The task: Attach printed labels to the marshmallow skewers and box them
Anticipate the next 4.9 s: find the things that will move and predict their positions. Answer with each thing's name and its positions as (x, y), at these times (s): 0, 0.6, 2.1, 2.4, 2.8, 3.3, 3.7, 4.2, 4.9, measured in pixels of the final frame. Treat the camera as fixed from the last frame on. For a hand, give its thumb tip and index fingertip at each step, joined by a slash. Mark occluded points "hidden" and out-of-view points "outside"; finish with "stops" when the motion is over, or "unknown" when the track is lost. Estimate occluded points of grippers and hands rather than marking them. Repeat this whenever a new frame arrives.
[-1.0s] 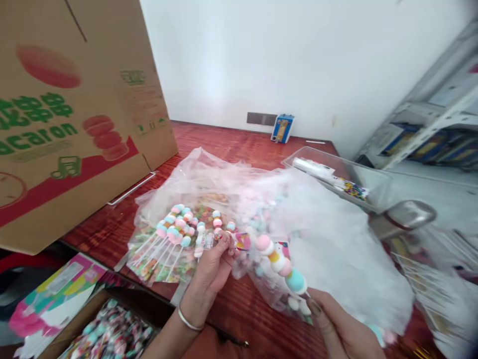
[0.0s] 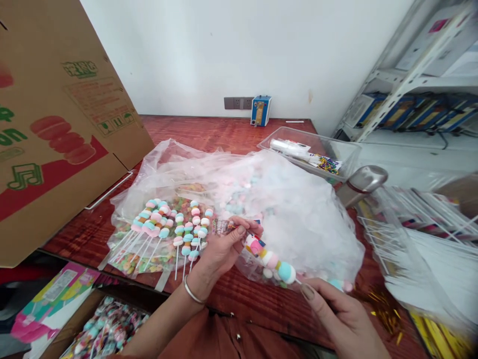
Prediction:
pastel marshmallow skewer with pink tip: (270, 260) (267, 249) (259, 243) (262, 243) (263, 246) (264, 245) (265, 244) (267, 243) (267, 238)
clear printed label sleeve: (239, 235) (243, 227) (246, 220) (246, 219) (249, 219) (249, 219) (249, 219) (251, 222) (257, 222)
left hand: (245, 227)/(247, 226) (254, 223)/(249, 218) (249, 216)/(260, 222) (249, 216)/(260, 222) (252, 216)/(264, 225) (253, 216)/(264, 226) (252, 214)/(263, 225) (255, 218)/(269, 232) (268, 227)/(276, 238)
right hand: (302, 290)/(292, 289) (293, 289)/(290, 281) (271, 275)/(263, 287) (278, 278)/(275, 275) (276, 274)/(269, 285) (277, 273)/(270, 286) (276, 275)/(273, 268) (275, 269)/(271, 269) (274, 268)/(270, 277)

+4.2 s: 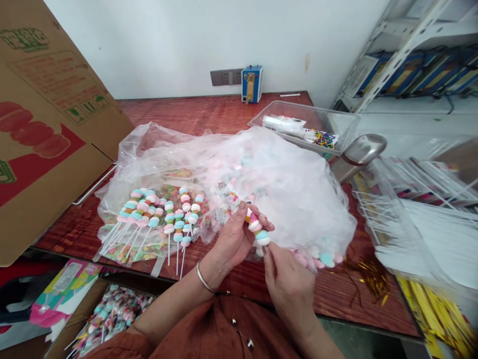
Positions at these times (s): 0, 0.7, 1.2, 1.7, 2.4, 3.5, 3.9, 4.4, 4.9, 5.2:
pastel marshmallow skewer with pink tip: (254, 224) (253, 219) (249, 223) (246, 218) (248, 220) (249, 215) (254, 215) (258, 212) (261, 216) (262, 214)
clear printed label sleeve: (238, 204) (244, 203) (239, 211) (239, 210) (240, 208) (243, 207) (249, 207) (251, 202) stops
left hand: (242, 200)/(257, 213) (255, 208)/(264, 218) (238, 194)/(249, 201) (242, 196)/(253, 203) (246, 197)/(252, 203) (252, 202)/(257, 204) (261, 210)/(262, 210) (261, 207)/(261, 204) (259, 205)/(263, 209) (261, 204)/(265, 205)
right hand: (265, 249)/(261, 248) (263, 248)/(260, 256) (272, 253)/(266, 252) (271, 253)/(265, 244) (266, 252)/(260, 257) (266, 247)/(261, 246) (267, 248)/(262, 256) (274, 247)/(270, 247) (276, 248)/(271, 253) (278, 244)/(272, 249)

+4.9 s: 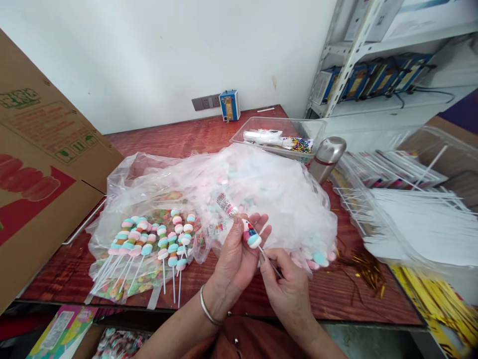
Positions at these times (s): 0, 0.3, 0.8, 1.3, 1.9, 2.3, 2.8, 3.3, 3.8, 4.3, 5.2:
pastel marshmallow skewer with pink tip: (246, 226) (247, 224) (243, 225) (244, 228) (243, 227) (247, 227) (248, 221) (246, 226) (248, 218) (255, 211) (268, 217)
clear printed label sleeve: (238, 216) (239, 215) (238, 218) (238, 219) (239, 221) (241, 218) (246, 219) (245, 224) (247, 217) (254, 210) (269, 213)
left hand: (242, 217)/(247, 219) (244, 215)/(249, 216) (235, 211)/(246, 217) (237, 210)/(248, 222) (244, 211)/(249, 213) (240, 209)/(250, 214) (245, 213)/(255, 218) (236, 208)/(245, 214) (248, 216)/(259, 213) (267, 232)/(266, 218) (269, 242)/(268, 216)
right hand: (264, 256)/(260, 262) (266, 251)/(262, 257) (262, 253)/(258, 264) (258, 257)/(255, 263) (262, 258)/(258, 263) (268, 252)/(265, 263) (268, 251)/(261, 261) (270, 258)/(265, 266) (270, 248)/(264, 257) (267, 250)/(262, 259) (271, 243)/(270, 235)

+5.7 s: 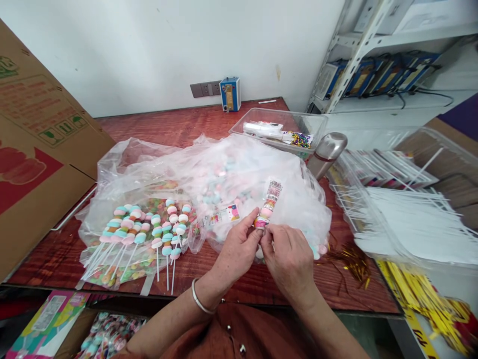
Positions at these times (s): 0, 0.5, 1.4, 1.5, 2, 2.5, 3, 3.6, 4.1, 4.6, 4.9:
pastel marshmallow skewer with pink tip: (267, 208) (259, 205) (244, 200) (250, 197) (236, 201) (236, 205) (233, 205) (231, 199) (238, 207) (256, 211) (281, 256)
clear printed label sleeve: (268, 205) (258, 201) (243, 199) (250, 197) (237, 202) (238, 208) (238, 209) (236, 204) (241, 209) (256, 211) (281, 254)
left hand: (265, 229)/(262, 207) (260, 226)/(260, 204) (256, 221)/(249, 210) (255, 221)/(244, 209) (245, 220)/(241, 214) (242, 226)/(249, 228) (250, 222)/(257, 221) (252, 224)/(254, 221) (261, 229)/(264, 232) (271, 242)/(279, 240) (294, 282)/(289, 289)
right hand: (266, 231)/(264, 232) (260, 234)/(256, 238) (265, 239)/(259, 237) (265, 240)/(262, 233) (258, 242)/(252, 227) (255, 239)/(253, 231) (263, 242)/(255, 231) (255, 238)/(251, 250) (268, 235)/(264, 235) (276, 250)/(269, 255) (284, 275)/(276, 296)

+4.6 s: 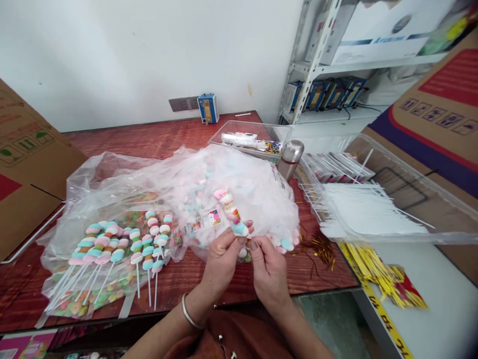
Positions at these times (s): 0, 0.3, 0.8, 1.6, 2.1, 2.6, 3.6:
pastel marshmallow skewer with pink tip: (232, 211) (255, 248) (280, 242) (300, 242) (296, 236) (295, 224) (293, 219)
clear printed label sleeve: (232, 211) (256, 246) (280, 242) (303, 241) (299, 235) (297, 222) (294, 219)
left hand: (245, 237)/(253, 235) (266, 268)/(264, 277) (272, 252)/(271, 265) (275, 251)/(282, 243) (271, 248)/(281, 242) (285, 242)/(282, 247) (275, 242)/(282, 248)
right hand: (251, 244)/(246, 250) (259, 264)/(255, 286) (323, 275)/(320, 278) (286, 252)/(280, 254) (280, 249)/(278, 251) (282, 245)/(283, 245) (284, 248)/(281, 255)

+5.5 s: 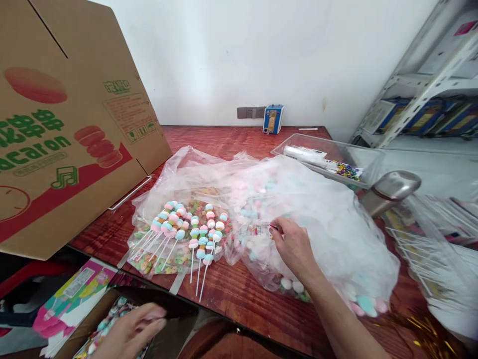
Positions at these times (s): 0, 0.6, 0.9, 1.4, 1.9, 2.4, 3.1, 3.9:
clear printed label sleeve: (258, 230) (291, 240) (284, 241) (291, 252) (279, 253) (282, 247) (278, 246) (280, 252)
left hand: (165, 321)/(165, 325) (292, 238)/(291, 239) (286, 237)/(283, 242) (277, 243)/(273, 243) (278, 248)/(276, 251) (283, 246)/(276, 248) (274, 241)/(272, 247) (289, 256)/(283, 252)
right hand: (275, 227)/(271, 228) (309, 245)/(304, 242) (309, 248)/(310, 263) (307, 257)/(312, 270) (306, 256)/(318, 286) (298, 254)/(294, 255) (317, 268)/(314, 250) (304, 264)/(290, 260)

